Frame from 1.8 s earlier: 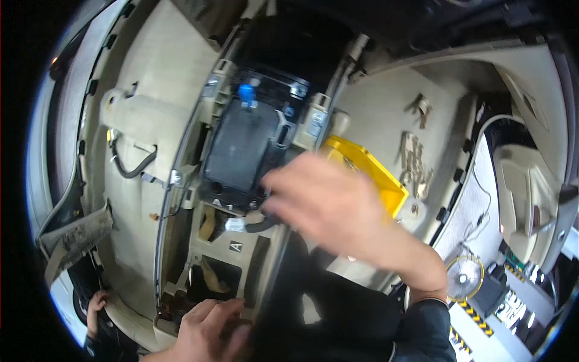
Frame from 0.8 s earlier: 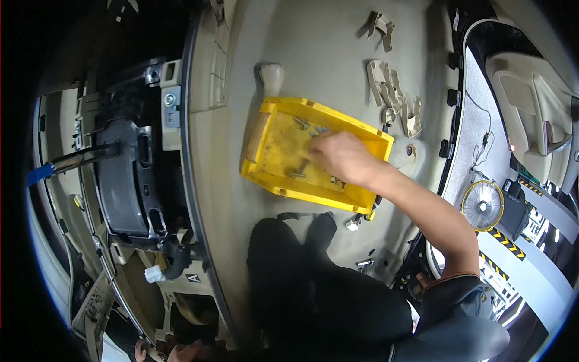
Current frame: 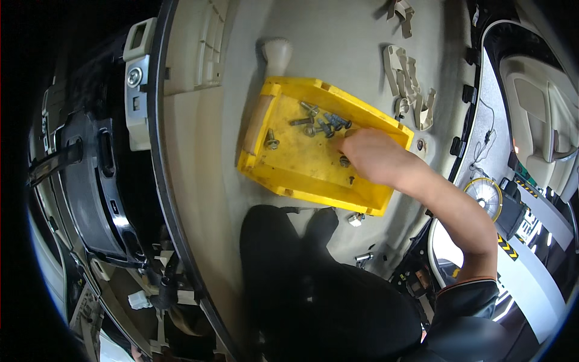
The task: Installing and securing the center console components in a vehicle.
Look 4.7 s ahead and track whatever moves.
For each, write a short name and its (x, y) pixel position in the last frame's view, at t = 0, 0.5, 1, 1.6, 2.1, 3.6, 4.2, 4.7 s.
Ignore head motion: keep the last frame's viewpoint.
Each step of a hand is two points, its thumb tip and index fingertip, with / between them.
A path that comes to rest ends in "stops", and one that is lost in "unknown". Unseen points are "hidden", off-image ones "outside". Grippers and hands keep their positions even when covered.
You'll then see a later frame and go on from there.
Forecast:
small black screw: hidden hidden outside (91, 72) (88, 74) hidden hidden hidden
left hand: outside outside/(191, 360) outside/(206, 356) outside outside/(211, 361) outside/(211, 360) outside/(199, 354) outside/(202, 352)
right hand: (354, 160)/(350, 157) (348, 156)/(354, 152) (130, 1)/outside (93, 65)/(94, 57) (89, 68)/(89, 61) (93, 71)/(98, 56) (328, 151)/(333, 146) (344, 173)/(346, 175)

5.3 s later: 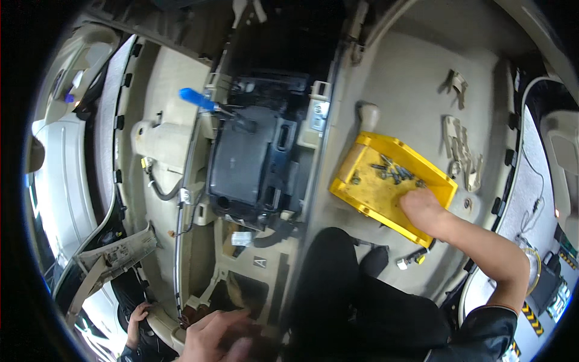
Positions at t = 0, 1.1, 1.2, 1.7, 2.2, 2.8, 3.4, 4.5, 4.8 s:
left hand: (248, 342)/(250, 315) (243, 338)/(247, 314) (250, 337)/(251, 311) (266, 337)/(258, 309) (271, 341)/(260, 313) (275, 342)/(264, 311) stops
right hand: (411, 211)/(409, 212) (407, 213)/(404, 213) (409, 215)/(407, 215) (374, 123)/(379, 109) (313, 75)/(314, 62) (324, 78)/(324, 68) (326, 75)/(331, 67) (323, 77)/(325, 71) (320, 77)/(328, 69)

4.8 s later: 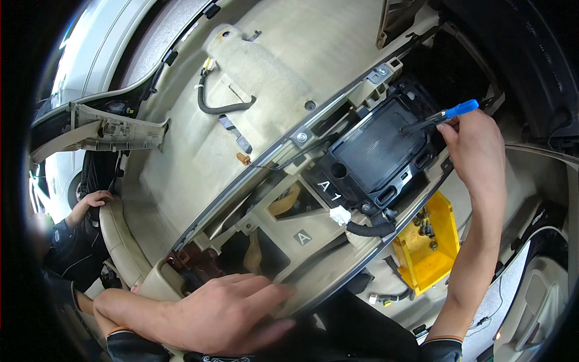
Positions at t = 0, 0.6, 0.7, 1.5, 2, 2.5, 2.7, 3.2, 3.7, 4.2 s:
right hand: (447, 128)/(453, 126) (446, 125)/(454, 129) (446, 127)/(454, 125) (442, 131)/(450, 127) (437, 126)/(435, 123) (449, 111)/(450, 100) (449, 93)/(451, 82) (471, 85)/(468, 75) (491, 110)/(485, 95) (484, 117)/(479, 105)

